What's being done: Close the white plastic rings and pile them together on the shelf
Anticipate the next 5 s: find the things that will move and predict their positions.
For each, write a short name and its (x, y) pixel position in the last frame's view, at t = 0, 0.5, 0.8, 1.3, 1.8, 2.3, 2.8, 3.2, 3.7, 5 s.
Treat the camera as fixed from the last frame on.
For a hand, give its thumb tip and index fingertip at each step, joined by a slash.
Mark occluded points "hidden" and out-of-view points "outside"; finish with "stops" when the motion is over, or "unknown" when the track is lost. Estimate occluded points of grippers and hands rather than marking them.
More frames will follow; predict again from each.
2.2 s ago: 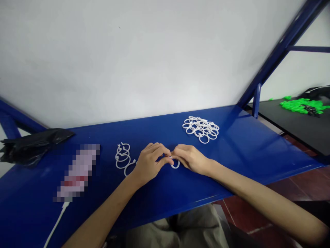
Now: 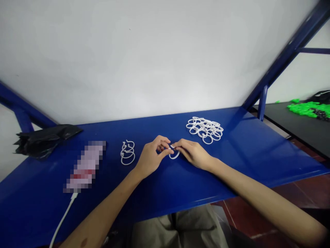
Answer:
white plastic ring: (174, 152) (174, 160) (194, 127) (212, 128) hidden hidden hidden hidden hidden hidden
white plastic ring: (127, 152) (127, 152) (127, 152) (140, 152) (151, 152) (158, 146) (174, 153) (176, 162) (203, 128) hidden
white plastic ring: (128, 159) (128, 159) (128, 159) (136, 159) (144, 159) (149, 159) (149, 159) (150, 161) (152, 164) (172, 152)
white plastic ring: (129, 146) (129, 146) (129, 146) (140, 145) (150, 144) stops
left hand: (172, 149)/(170, 145) (169, 153)/(170, 152) (163, 142)/(157, 139) (147, 139)/(140, 138) (143, 138)/(152, 134) (156, 140)/(159, 137) (172, 149)/(170, 149) (173, 154)/(170, 160) (158, 161)/(162, 157) (173, 149)/(173, 145)
right hand: (177, 150)/(171, 149) (179, 155)/(173, 160) (196, 129)/(190, 128) (210, 127)/(206, 127) (210, 123)/(205, 123) (183, 142)/(179, 138) (175, 154)/(169, 150) (176, 158)/(171, 159) (202, 128)/(202, 129) (176, 153)/(175, 146)

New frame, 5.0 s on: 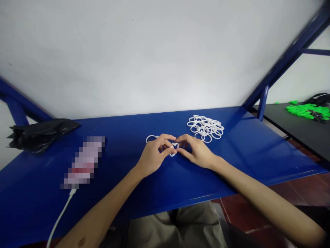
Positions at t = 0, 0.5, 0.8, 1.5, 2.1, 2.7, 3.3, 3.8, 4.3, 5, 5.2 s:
white plastic ring: (173, 149) (177, 155) (178, 153) (210, 124) hidden hidden hidden hidden hidden hidden hidden
white plastic ring: (152, 141) (152, 141) (152, 141) (157, 141) (176, 150) (176, 149) (178, 153) (213, 124) hidden hidden hidden
left hand: (175, 147)/(174, 143) (174, 145)/(171, 152) (174, 145)/(171, 147) (160, 145)/(163, 141) (174, 147)/(173, 145) (173, 145)/(169, 147) (175, 146)/(172, 146) (168, 148)/(167, 141) stops
right hand: (177, 151)/(176, 144) (179, 149)/(177, 152) (179, 146)/(177, 148) (206, 118)/(205, 121) (174, 161)/(170, 144) (180, 147)/(175, 144) (179, 149)/(175, 150) (209, 119)/(206, 119) (201, 124)/(201, 116) (198, 126)/(199, 118) (198, 126)/(200, 118)

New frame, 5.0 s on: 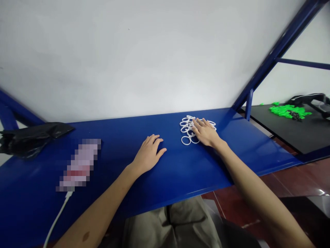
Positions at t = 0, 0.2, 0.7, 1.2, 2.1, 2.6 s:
right hand: (192, 127)/(192, 119) (191, 126)/(193, 119) (191, 126)/(191, 119) (190, 127)/(191, 119) (185, 130)/(184, 120) (183, 133)/(184, 122)

